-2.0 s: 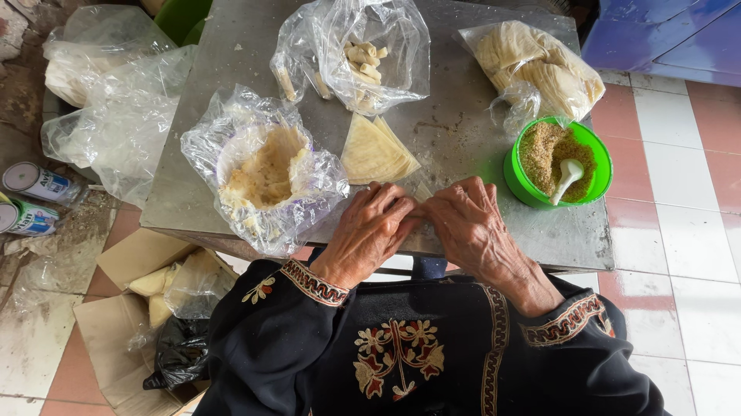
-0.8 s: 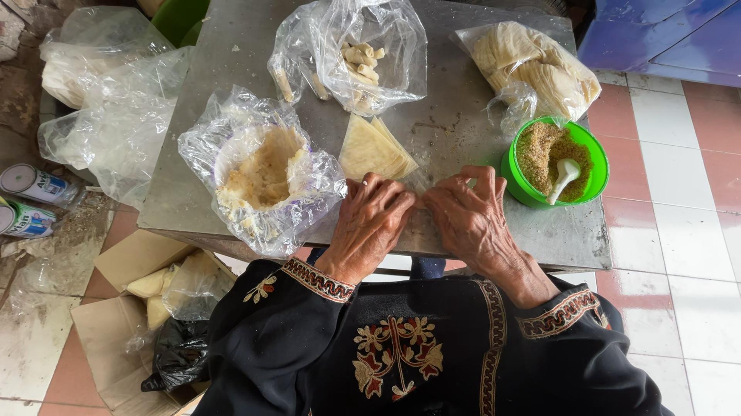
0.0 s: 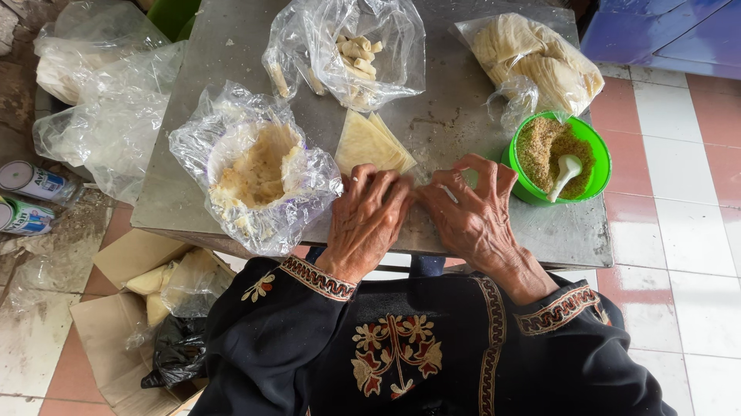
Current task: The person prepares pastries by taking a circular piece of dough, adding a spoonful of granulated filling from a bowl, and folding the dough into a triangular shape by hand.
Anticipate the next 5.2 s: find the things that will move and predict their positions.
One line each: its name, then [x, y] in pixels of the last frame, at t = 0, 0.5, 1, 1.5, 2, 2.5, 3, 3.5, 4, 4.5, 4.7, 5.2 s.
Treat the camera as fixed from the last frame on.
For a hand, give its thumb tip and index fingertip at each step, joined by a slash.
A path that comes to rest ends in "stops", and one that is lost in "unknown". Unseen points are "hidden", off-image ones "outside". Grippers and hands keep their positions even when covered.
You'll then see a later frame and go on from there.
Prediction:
small pastry wrapper roll: [415, 191] [413, 186] [413, 177] [408, 197] [411, 205] [421, 215] [413, 213] [411, 213] [406, 208] [405, 211] stops
left hand: [407, 202]/[407, 181] [403, 208]/[409, 185] [398, 206]/[397, 159] [406, 207]/[404, 187] [410, 219]/[414, 196] [413, 226]/[421, 211] [414, 220]/[408, 198] [414, 224]/[415, 205] [403, 220]/[411, 199] [409, 224]/[408, 203] [414, 225]/[406, 206] [415, 229]/[412, 208]
right hand: [424, 206]/[421, 188] [436, 202]/[420, 182] [424, 185]/[424, 169] [418, 213]/[419, 188] [418, 211]/[420, 196] [430, 201]/[432, 194] [429, 223]/[429, 201] [420, 223]/[416, 207] [418, 226]/[412, 214] [412, 235]/[418, 208] [417, 233]/[425, 216] [418, 225]/[420, 210]

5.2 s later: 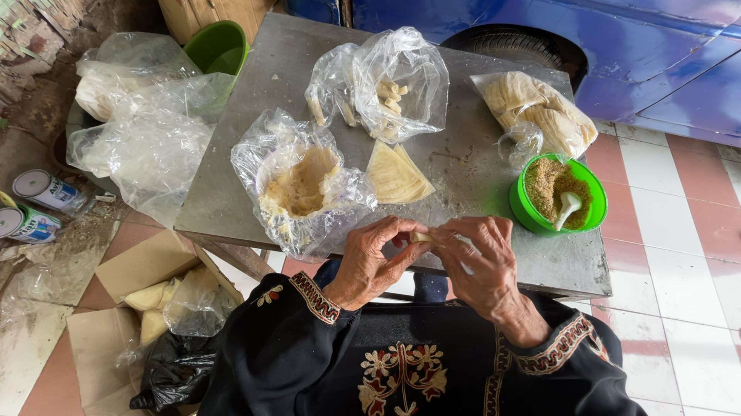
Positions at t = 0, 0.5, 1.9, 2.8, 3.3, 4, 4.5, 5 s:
small pastry wrapper roll: [419, 237] [427, 240] [447, 195] hidden hidden hidden hidden hidden
triangular pastry wrapper: [395, 177] [395, 177] [395, 177] [395, 177] [389, 170] [439, 172] [440, 239] [437, 241]
left hand: [427, 250]/[425, 230] [424, 246]/[414, 242] [421, 255]/[419, 216] [420, 271]/[419, 251] [412, 252]/[409, 218] [403, 232]/[391, 189] [411, 258]/[423, 243] [420, 270]/[412, 253]
right hand: [430, 247]/[432, 232] [431, 258]/[440, 238] [459, 210]/[463, 199] [393, 189]/[391, 179] [399, 177]/[400, 170] [462, 170]/[456, 167] [465, 275]/[455, 258] [459, 252]/[459, 238]

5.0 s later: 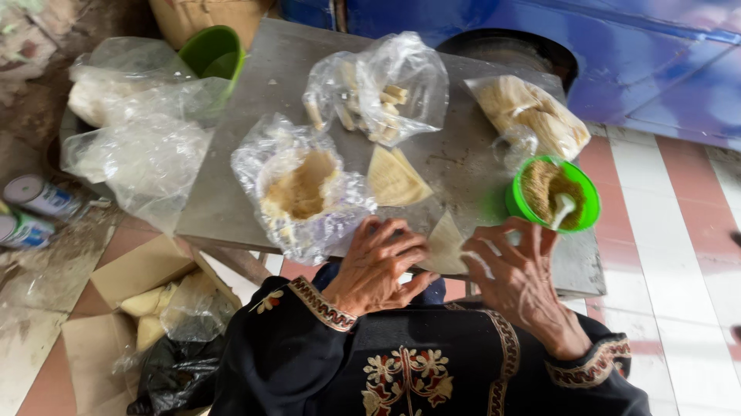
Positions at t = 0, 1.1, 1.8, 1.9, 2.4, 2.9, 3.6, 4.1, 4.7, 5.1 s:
left hand: [427, 276]/[418, 260] [418, 266]/[416, 258] [420, 268]/[420, 257] [416, 269]/[420, 258] [416, 268]/[417, 253] [417, 270]/[420, 257] [416, 265]/[414, 255] [424, 269]/[426, 258] stops
right hand: [465, 259]/[465, 245] [314, 239]/[315, 222] [325, 246]/[330, 206] [329, 245]/[332, 199] [330, 239]/[318, 215] [329, 242]/[331, 211] [455, 243]/[444, 226] [473, 250]/[446, 223] [463, 255]/[441, 230] [463, 249]/[452, 240]

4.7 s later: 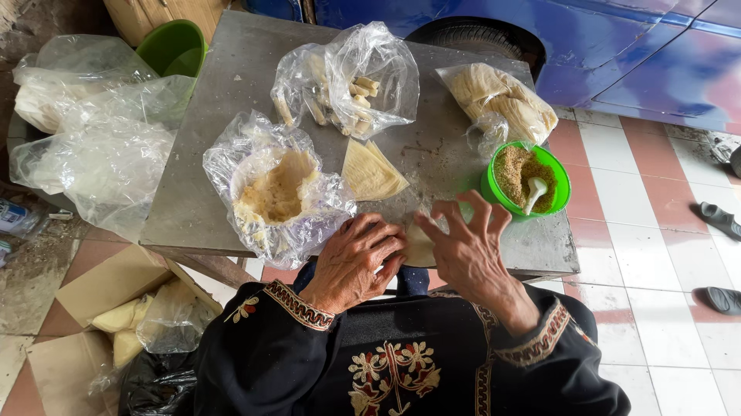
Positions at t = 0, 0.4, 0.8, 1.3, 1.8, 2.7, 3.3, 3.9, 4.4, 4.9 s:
white plastic spoon: [535, 193] [535, 193] [535, 193] [536, 177] [551, 190] [446, 234] [455, 260] [519, 187] [521, 190] [517, 201]
right hand: [439, 241]/[416, 218] [439, 235]/[428, 228] [471, 259]/[457, 244] [539, 191]/[540, 188] [604, 182]/[587, 184] [489, 217]/[473, 220] [462, 262]/[456, 265] [505, 216]/[519, 188] [515, 215]/[523, 190] [517, 216]/[520, 202]

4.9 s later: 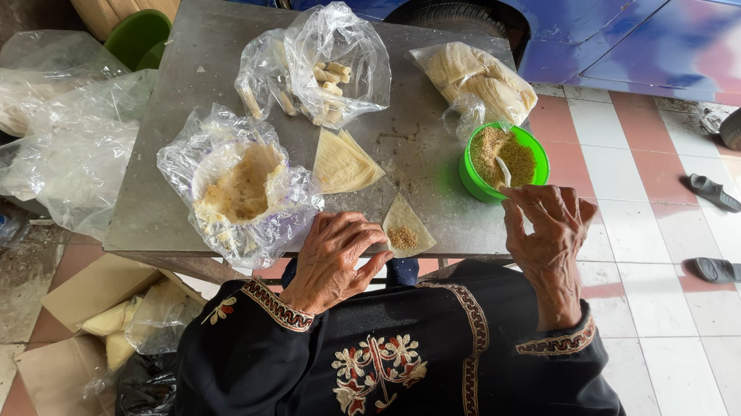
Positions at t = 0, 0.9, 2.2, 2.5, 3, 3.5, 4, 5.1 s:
left hand: [388, 256]/[382, 240] [392, 261]/[391, 241] [397, 253]/[394, 238] [390, 243]/[395, 227] [390, 235]/[396, 217] [387, 236]/[392, 224] [393, 239]/[392, 227] [390, 232]/[395, 215]
right hand: [504, 202]/[507, 187] [430, 246]/[434, 240] [412, 259]/[407, 243] [417, 239]/[407, 229] [410, 227]/[407, 222] [406, 228]/[405, 219] [402, 234]/[398, 224] [412, 229]/[405, 215]

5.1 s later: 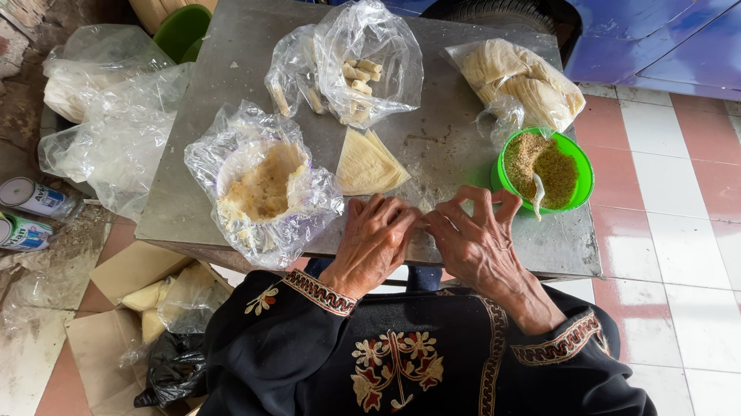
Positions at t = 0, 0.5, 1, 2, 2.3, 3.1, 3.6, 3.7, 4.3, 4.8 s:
triangular pastry wrapper: [423, 216] [420, 214] [421, 209] [418, 204] [439, 130] [385, 89] stops
triangular pastry wrapper: [368, 165] [368, 165] [368, 165] [368, 165] [368, 165] [368, 165] [366, 160] [366, 158] [387, 137] [425, 199]
left hand: [411, 233]/[416, 216] [411, 231]/[408, 219] [408, 226]/[409, 212] [406, 219]/[410, 195] [409, 230]/[402, 206] [408, 247]/[403, 216] [400, 232]/[376, 189] [399, 233]/[378, 193] [398, 230]/[371, 183] [391, 219]/[377, 176]
right hand: [434, 231]/[427, 217] [431, 224]/[424, 210] [442, 224]/[429, 208] [421, 224]/[421, 202] [434, 139]/[444, 143] [374, 178]/[374, 171] [378, 168]/[381, 161] [377, 172]/[380, 161] [409, 126]/[398, 132] [445, 216]/[435, 209]

